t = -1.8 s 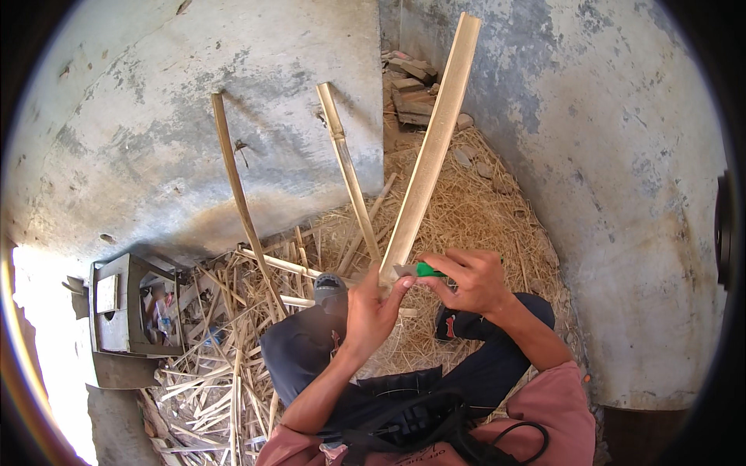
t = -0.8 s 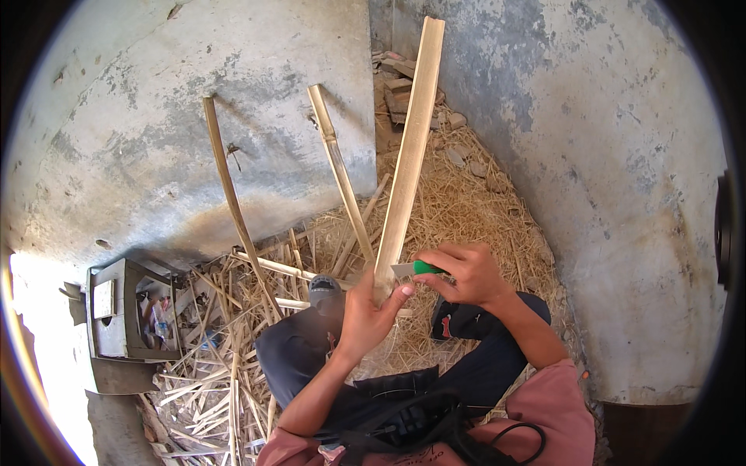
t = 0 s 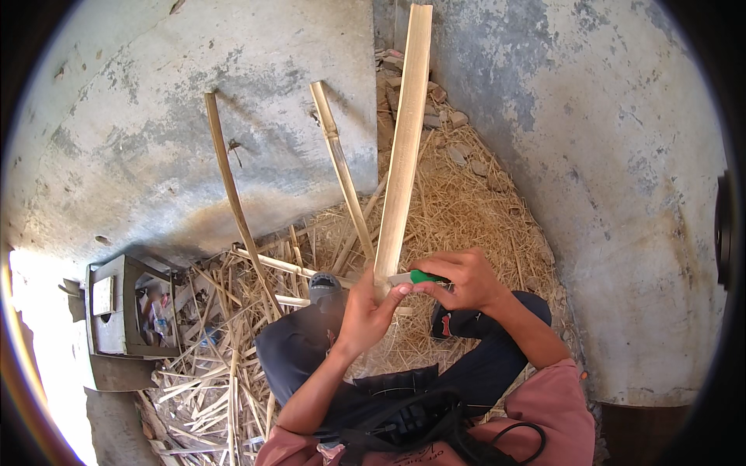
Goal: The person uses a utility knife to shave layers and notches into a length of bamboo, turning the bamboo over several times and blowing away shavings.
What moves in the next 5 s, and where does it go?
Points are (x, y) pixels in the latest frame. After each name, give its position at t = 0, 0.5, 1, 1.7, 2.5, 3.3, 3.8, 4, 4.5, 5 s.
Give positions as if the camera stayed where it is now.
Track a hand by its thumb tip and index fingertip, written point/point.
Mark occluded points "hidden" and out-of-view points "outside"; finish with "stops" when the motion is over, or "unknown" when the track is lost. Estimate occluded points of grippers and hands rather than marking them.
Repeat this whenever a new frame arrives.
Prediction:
wide split bamboo strip: (406, 146) (410, 155) (423, 161) (435, 176) (413, 144) (417, 153) (466, 184) (431, 168) (449, 176) (417, 171)
green utility knife: (421, 276) (421, 284) (412, 290) (461, 220) (419, 272) (422, 266) (511, 182) (490, 202) (457, 229) (431, 254)
left hand: (408, 285)/(398, 269) (427, 310)/(413, 285) (427, 308)/(415, 294) (421, 303)/(404, 315) (406, 278)/(393, 262) (405, 277)/(391, 268) (421, 297)/(409, 284) (414, 281)/(407, 274) (412, 280)/(403, 276) (399, 275)/(397, 271)
right hand: (415, 291)/(416, 268) (415, 297)/(414, 277) (408, 305)/(409, 283) (451, 234)/(459, 220) (415, 284)/(419, 265) (420, 269)/(429, 251) (495, 185)/(500, 183) (474, 205)/(478, 197) (425, 243)/(429, 227) (421, 265)/(424, 246)

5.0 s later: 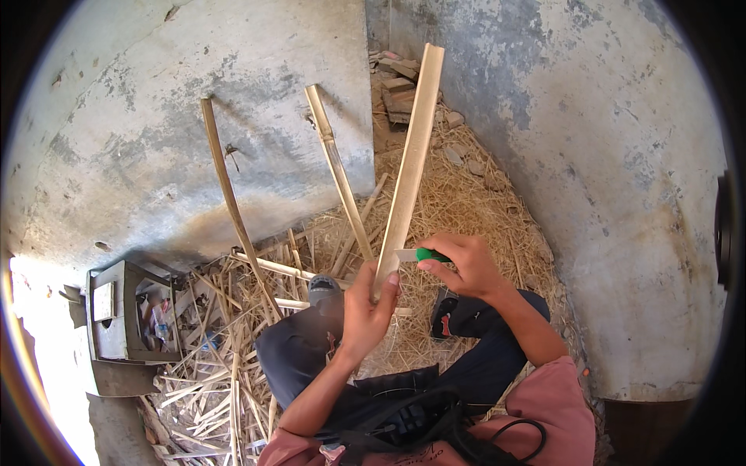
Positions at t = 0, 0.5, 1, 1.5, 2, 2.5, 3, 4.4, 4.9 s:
wide split bamboo strip: (411, 172) (407, 170) (410, 174) (416, 177) (418, 185) (419, 181) (424, 186) (443, 193) (403, 183)
green utility knife: (427, 254) (416, 271) (421, 263) (429, 251) (495, 194) (423, 266) (420, 267) (461, 225) (432, 265)
left hand: (396, 276)/(394, 272) (399, 277)/(391, 274) (398, 275)/(390, 278) (399, 277)/(391, 279) (408, 283)/(398, 279) (407, 283)/(401, 272) (405, 281)/(405, 282) (410, 286)/(402, 282) (406, 281)/(405, 275)
right hand: (417, 266)/(420, 247) (410, 284)/(416, 263) (412, 278)/(420, 257) (420, 261)/(428, 243) (482, 197)/(484, 193) (413, 281)/(419, 261) (413, 282)/(419, 262) (429, 241)/(427, 226) (424, 277)/(427, 258)

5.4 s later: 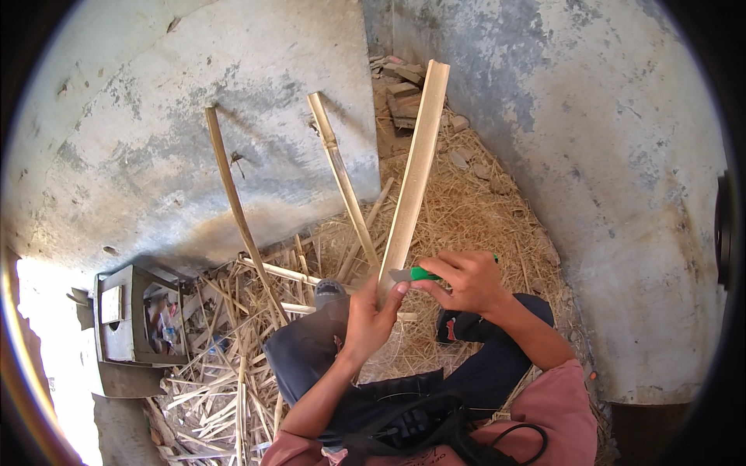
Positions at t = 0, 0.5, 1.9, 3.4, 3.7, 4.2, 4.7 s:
wide split bamboo strip: (414, 189) (410, 192) (410, 211) (425, 217) (424, 220) (431, 222) (439, 219)
green utility knife: (421, 274) (423, 271) (465, 223) (450, 233) (449, 234) (450, 237) (456, 234)
left hand: (405, 284)/(403, 279) (402, 284)/(403, 280) (403, 291)/(401, 305) (405, 295)/(411, 310) (411, 301)/(409, 316) (414, 303)/(409, 320) (422, 314)/(419, 306)
right hand: (415, 285)/(424, 268) (416, 281)/(425, 264) (458, 244)/(468, 202) (425, 255)/(424, 233) (423, 258)/(422, 236) (423, 263)/(416, 243) (430, 253)/(424, 234)

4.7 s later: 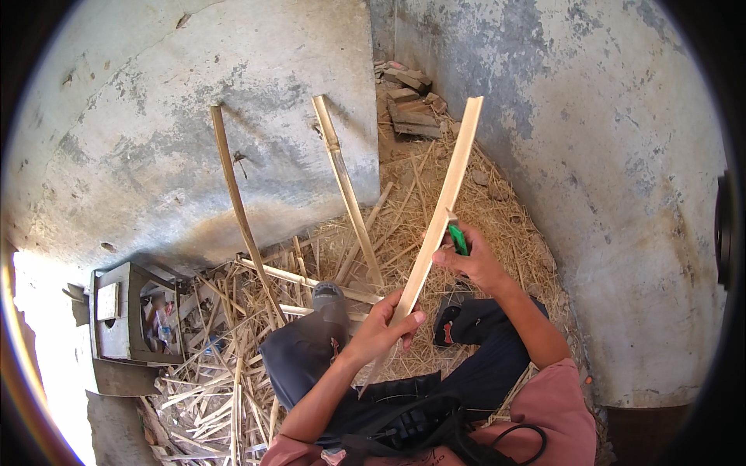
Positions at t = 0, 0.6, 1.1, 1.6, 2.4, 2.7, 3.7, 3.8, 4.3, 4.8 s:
wide split bamboo strip: (441, 221) (428, 193) (401, 176) (405, 179) (410, 184) (412, 185) (401, 188) (399, 185) (415, 181) (419, 188)
green utility knife: (457, 236) (456, 235) (410, 286) (406, 287) (414, 277) (414, 274) (445, 236) (430, 254) (407, 283) (404, 281)
left hand: (423, 315)/(420, 307) (411, 299)/(397, 282) (404, 297)/(393, 277) (399, 295)/(393, 281) (397, 289)/(393, 280) (398, 288)/(394, 280) (389, 290)/(386, 279) (393, 290)/(388, 278) (398, 293)/(396, 292) (391, 288)/(393, 297)
right hand: (432, 254)/(426, 236) (446, 242)/(443, 231) (407, 298)/(411, 282) (403, 298)/(407, 283) (406, 290)/(416, 273) (409, 286)/(417, 269) (435, 248)/(439, 233) (424, 265)/(428, 248) (407, 293)/(411, 276) (401, 294)/(407, 277)

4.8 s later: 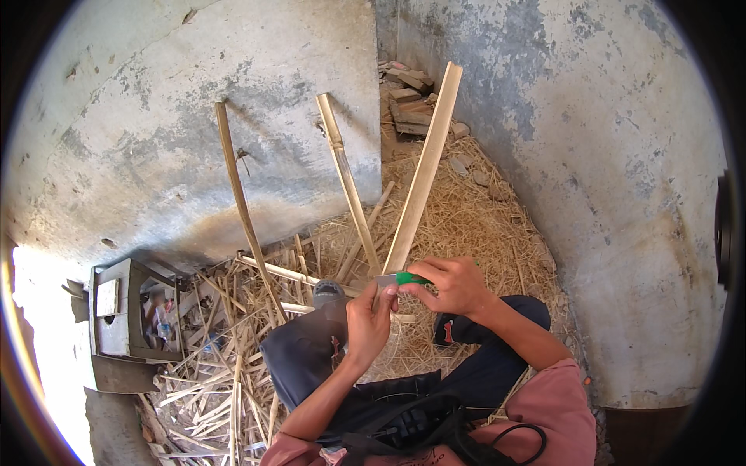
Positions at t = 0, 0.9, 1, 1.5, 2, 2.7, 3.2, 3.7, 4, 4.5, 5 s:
wide split bamboo strip: (422, 186) (430, 189) (431, 190) (431, 190) (433, 192) (435, 197) (440, 199) (446, 232) (437, 203) (410, 182) (406, 186)
green utility knife: (407, 278) (410, 275) (411, 273) (412, 271) (419, 263) (429, 248) (441, 234) (559, 167) (503, 191) (474, 216) (409, 281)
left hand: (393, 285)/(395, 294) (395, 284)/(394, 291) (395, 284)/(394, 289) (396, 285)/(394, 286) (396, 285)/(396, 285) (399, 287)/(399, 287) (400, 289)/(398, 293) (403, 306)/(399, 309) (396, 293)/(406, 302) (388, 288)/(402, 283) (405, 296)/(396, 287)
right hand: (404, 291)/(409, 274) (405, 285)/(414, 269) (405, 285)/(415, 269) (407, 281)/(417, 266) (413, 272)/(424, 258) (422, 258)/(436, 246) (434, 244)/(447, 232) (540, 164)/(544, 170) (492, 193)/(498, 191) (461, 226)/(464, 217) (409, 292)/(414, 276)

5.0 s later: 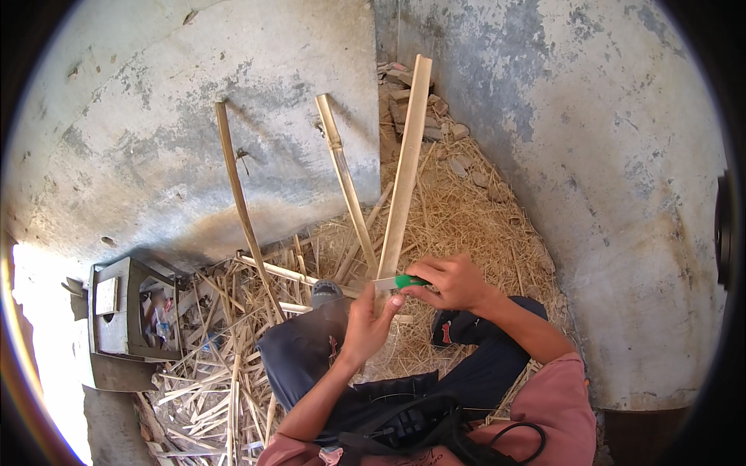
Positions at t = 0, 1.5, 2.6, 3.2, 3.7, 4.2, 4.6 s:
wide split bamboo strip: (403, 186) (412, 197) (422, 197) (438, 202) (447, 204) (414, 211) (395, 211)
green utility knife: (406, 281) (407, 273) (468, 212) (436, 237) (445, 234) (426, 255) (410, 276)
left hand: (402, 296)/(393, 286) (392, 289)/(390, 288) (391, 291)/(404, 292) (397, 294)/(405, 293) (400, 297)/(405, 290) (398, 296)/(411, 285) (399, 296)/(403, 291)
right hand: (405, 292)/(410, 276) (403, 284)/(409, 268) (461, 212)/(465, 206) (439, 232)/(435, 248) (428, 247)/(430, 246) (418, 264)/(412, 254) (409, 291)/(410, 269)

